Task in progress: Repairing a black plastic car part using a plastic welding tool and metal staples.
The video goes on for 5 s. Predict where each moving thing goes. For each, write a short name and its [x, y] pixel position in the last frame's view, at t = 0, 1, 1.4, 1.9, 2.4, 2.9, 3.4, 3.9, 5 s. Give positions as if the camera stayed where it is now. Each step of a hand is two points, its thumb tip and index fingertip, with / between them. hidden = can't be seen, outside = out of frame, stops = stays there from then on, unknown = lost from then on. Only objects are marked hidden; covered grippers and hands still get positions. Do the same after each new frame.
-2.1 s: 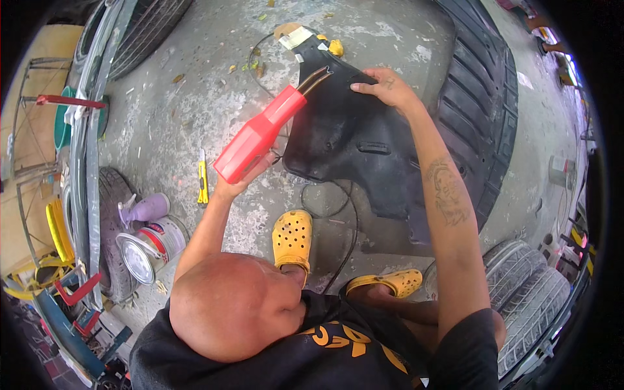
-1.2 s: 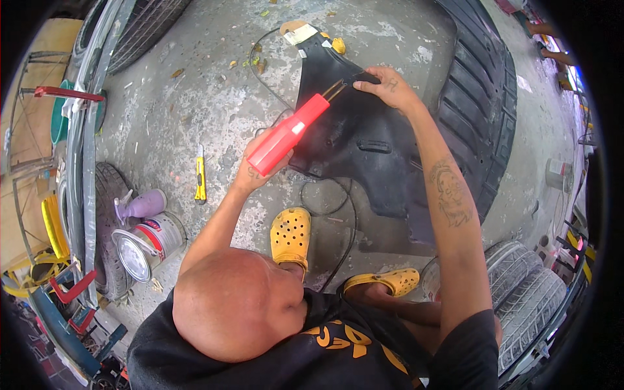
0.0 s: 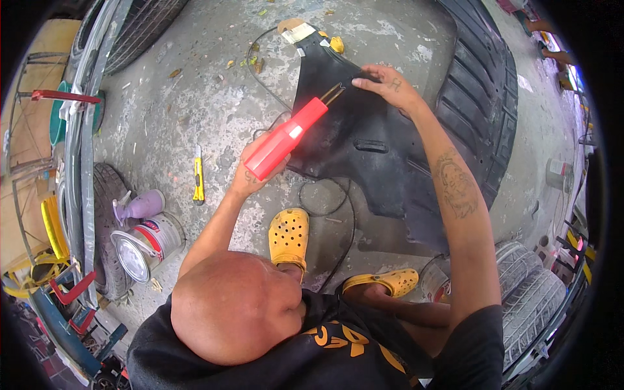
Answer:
red plastic welding gun: [285, 138] [298, 119] [302, 120] [304, 117] [293, 124] [307, 132] [312, 127] [301, 127] [275, 121]
left hand: [287, 159]/[285, 143] [299, 139]/[297, 124] [300, 139]/[300, 123] [303, 137]/[303, 122] [291, 144]/[290, 131] [318, 161]/[316, 156] [322, 150]/[321, 142] [314, 150]/[312, 141] [286, 143]/[284, 139]
right hand: [355, 84]/[357, 78] [358, 68]/[353, 66] [357, 67]/[353, 68] [358, 68]/[353, 66] [359, 72]/[350, 68] [359, 69]/[350, 66] [360, 70]/[352, 66] [355, 75]/[353, 69] [347, 78]/[351, 69]

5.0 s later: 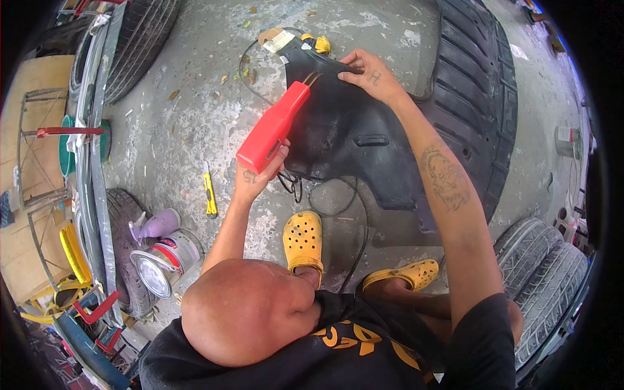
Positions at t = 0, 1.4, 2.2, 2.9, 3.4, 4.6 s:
red plastic welding gun: [274, 128] [279, 135] [297, 126] stops
left hand: [287, 147]/[285, 144] [289, 158]/[288, 151] [297, 144]/[295, 129] stops
right hand: [340, 75]/[342, 65] [340, 81]/[346, 65] [348, 64]/[346, 65] [342, 62]/[341, 63] stops

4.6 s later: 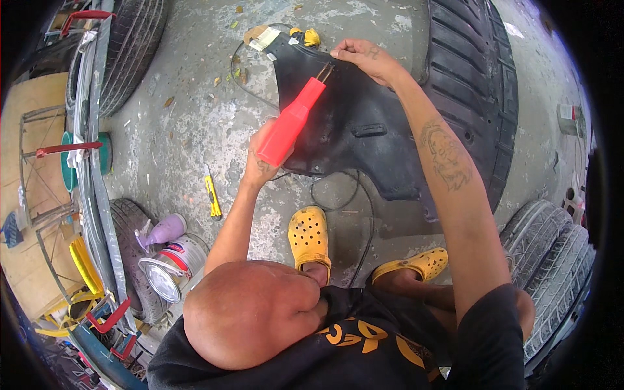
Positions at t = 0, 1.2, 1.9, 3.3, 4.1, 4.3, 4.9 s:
red plastic welding gun: [291, 122] [288, 119] [289, 120] [289, 121] [252, 147] [200, 178] [252, 200]
black plastic car panel: [395, 133] [395, 133] [395, 133] [395, 133] [393, 132] [394, 129] [407, 122]
left hand: [293, 139]/[291, 127] [292, 141]/[291, 128] [292, 142]/[290, 126] [292, 144]/[291, 126] [276, 158]/[270, 143] [227, 179]/[222, 172] [264, 215]/[256, 195]
right hand: [332, 53]/[334, 57] [332, 54]/[333, 57] [333, 55]/[333, 59] [332, 56]/[334, 60] [338, 56]/[340, 59] [335, 55]/[339, 58] [351, 58]/[361, 65]

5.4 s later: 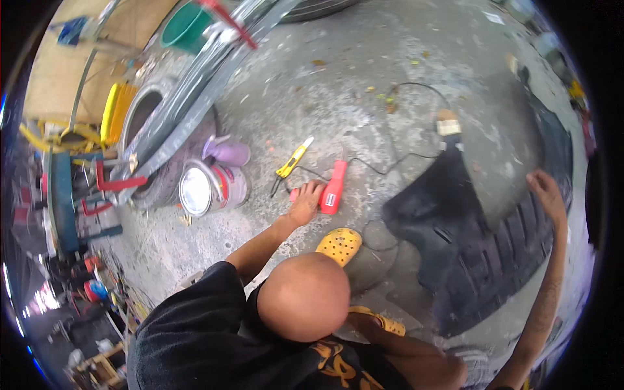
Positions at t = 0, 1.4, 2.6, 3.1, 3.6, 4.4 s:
red plastic welding gun: [331, 191] [309, 205] stops
left hand: [314, 203]/[325, 184] outside [120, 352]/[125, 351] [127, 343]/[132, 343] [104, 328]/[105, 327] [105, 322]/[106, 324]
right hand: [529, 177]/[528, 179] [91, 342]/[165, 327] [63, 238]/[68, 235] [71, 278]/[73, 277] [66, 289]/[68, 288] [33, 326]/[35, 329]

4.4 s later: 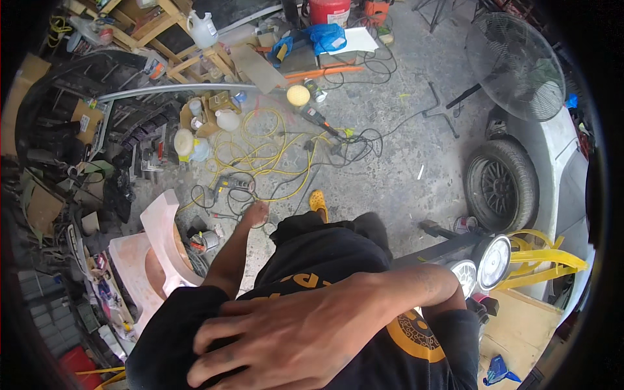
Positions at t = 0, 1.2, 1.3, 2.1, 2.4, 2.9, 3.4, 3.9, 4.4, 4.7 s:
left hand: [273, 209]/[270, 210] [336, 236]/[334, 233] [330, 227]/[328, 226] [336, 248]/[337, 248] [336, 242]/[333, 240] [327, 241]/[329, 241] [317, 228]/[319, 227] [319, 227]/[319, 227] [340, 220]/[346, 226] [391, 191]/[393, 203]
right hand: outside/[213, 387] [556, 266]/[491, 321] [540, 282]/[468, 328] outside outside outside [331, 152]/[250, 209] [360, 123]/[277, 157] [380, 151]/[368, 156] [421, 131]/[426, 125]

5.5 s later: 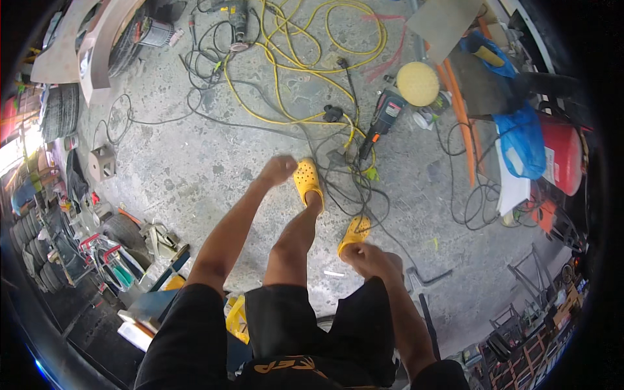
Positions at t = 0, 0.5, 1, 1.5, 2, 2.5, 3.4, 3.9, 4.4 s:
black power cord with plug: [343, 63] [343, 63] [299, 77] [191, 143] [264, 147] [262, 142] [316, 163] [333, 160] [292, 195]
left hand: [299, 166]/[299, 165] [362, 110]/[358, 105] [294, 72]/[299, 73] [212, 155]/[219, 145] [249, 185]/[245, 181] [272, 148]/[267, 142] [316, 169]/[317, 160] [329, 166]/[329, 159] [289, 202]/[284, 181]
right hand: [353, 260]/[356, 256] [334, 181]/[336, 176] [351, 174]/[359, 166] [339, 163]/[354, 155] [338, 162]/[350, 155] [336, 169]/[348, 148] [337, 175]/[344, 155] [345, 172]/[348, 153] [352, 149]/[356, 140]

